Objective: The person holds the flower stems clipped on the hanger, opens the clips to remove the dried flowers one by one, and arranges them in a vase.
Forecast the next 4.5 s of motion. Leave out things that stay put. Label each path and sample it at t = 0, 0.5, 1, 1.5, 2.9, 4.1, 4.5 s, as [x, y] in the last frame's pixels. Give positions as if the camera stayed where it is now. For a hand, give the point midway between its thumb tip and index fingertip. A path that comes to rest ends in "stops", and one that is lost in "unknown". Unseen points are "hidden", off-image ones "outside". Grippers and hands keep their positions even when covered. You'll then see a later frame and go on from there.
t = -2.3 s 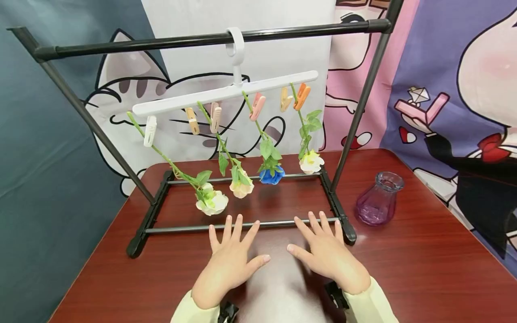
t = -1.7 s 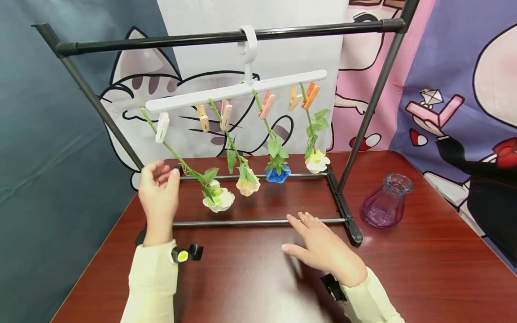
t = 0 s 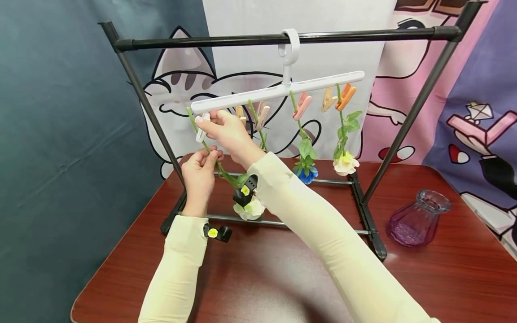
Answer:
white rose with leafy stem: [230, 179] [231, 179] [231, 179] [227, 180] [224, 184] [205, 182] [202, 184]
white clothespin: [202, 129] [202, 129] [204, 130] [204, 128] [201, 116] stops
left hand: [216, 148] [217, 150] [217, 151] [215, 154] [211, 157] [248, 180] [252, 186]
right hand: [197, 117] [198, 119] [200, 119] [200, 118] [207, 130] [254, 171] [263, 189]

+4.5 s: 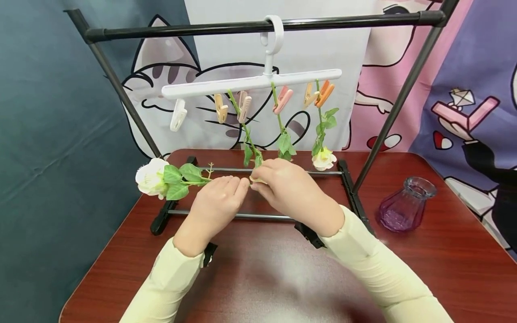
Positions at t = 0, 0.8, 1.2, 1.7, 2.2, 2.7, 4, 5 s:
white rose with leafy stem: [187, 182] [190, 185] [187, 188] [209, 131] [461, 82] [497, 110] [440, 124] [424, 140]
left hand: [240, 182] [250, 189] [254, 191] [259, 202] [232, 172] [227, 135] [248, 125] [249, 128]
right hand: [251, 185] [263, 193] [260, 186] [291, 173] [417, 155] [452, 167] [435, 182] [436, 168]

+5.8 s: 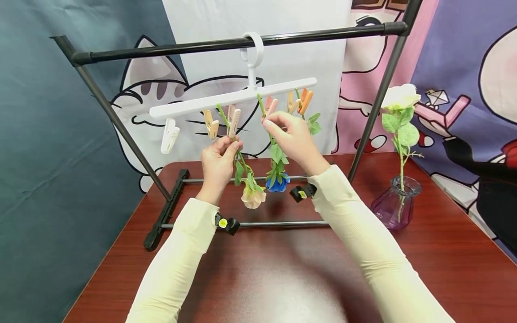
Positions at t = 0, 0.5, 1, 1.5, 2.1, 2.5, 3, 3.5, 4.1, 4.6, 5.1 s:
peach-yellow rose with leafy stem: [244, 165] [249, 165] [250, 165] [250, 164] [248, 167] [247, 174] [247, 177] [245, 180] [238, 160] [215, 171] [211, 169]
pale beige-pink clothespin: [233, 121] [236, 122] [236, 121] [236, 121] [236, 122] [235, 121] [232, 120] [226, 111] stops
left hand: [238, 140] [242, 140] [241, 140] [242, 140] [242, 145] [242, 153] [243, 157] [243, 158] [253, 163] [260, 168] [263, 173]
right hand: [264, 122] [236, 114] [233, 113] [233, 114] [233, 113] [232, 113] [232, 111] [237, 117] [262, 125] [273, 173] [277, 181]

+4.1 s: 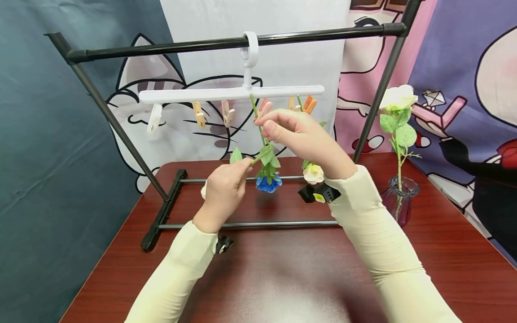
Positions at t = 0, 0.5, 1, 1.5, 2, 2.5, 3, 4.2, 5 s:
peach-yellow rose with leafy stem: [238, 161] [215, 171] [211, 170] [211, 171] [212, 146] [345, 60] [459, 81] [475, 125] [415, 136]
left hand: [252, 164] [259, 168] [262, 174] [264, 175] [277, 191] [240, 131] [256, 129] [264, 135] [263, 136]
right hand: [261, 125] [272, 174] [276, 182] [278, 182] [284, 169] [349, 144] [417, 153] [432, 173] [408, 187]

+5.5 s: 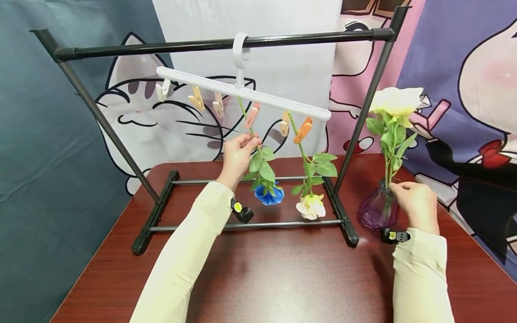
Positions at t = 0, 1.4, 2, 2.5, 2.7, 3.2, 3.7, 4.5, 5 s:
peach-yellow rose with leafy stem: [397, 141] [397, 153] stops
blue rose with leafy stem: [263, 160] [263, 162] [260, 164] [259, 163] [258, 163] [260, 163] [260, 162] [255, 175] [243, 173]
left hand: [258, 137] [258, 138] [257, 138] [257, 138] [257, 138] [258, 137] [258, 138] [254, 154] [244, 152]
right hand: [395, 187] [275, 126] [251, 116] [249, 108] [249, 108] [249, 108] stops

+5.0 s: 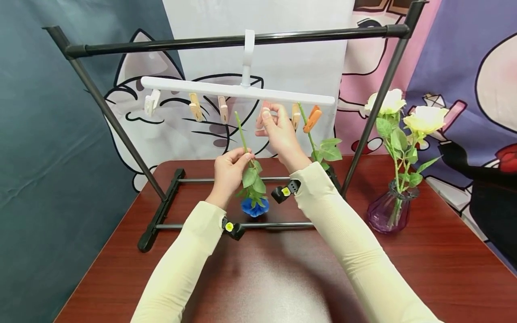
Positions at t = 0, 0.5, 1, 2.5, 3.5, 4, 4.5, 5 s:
blue rose with leafy stem: [251, 173] [243, 175] [254, 161] [220, 190] [277, 117] [447, 86] [461, 126] [432, 146]
left hand: [251, 152] [250, 152] [255, 166] [267, 183] [299, 205] [274, 156] [288, 147] [300, 139]
right hand: [262, 108] [274, 111] [297, 112] [279, 185] [324, 154] [419, 149] [427, 172] [414, 184]

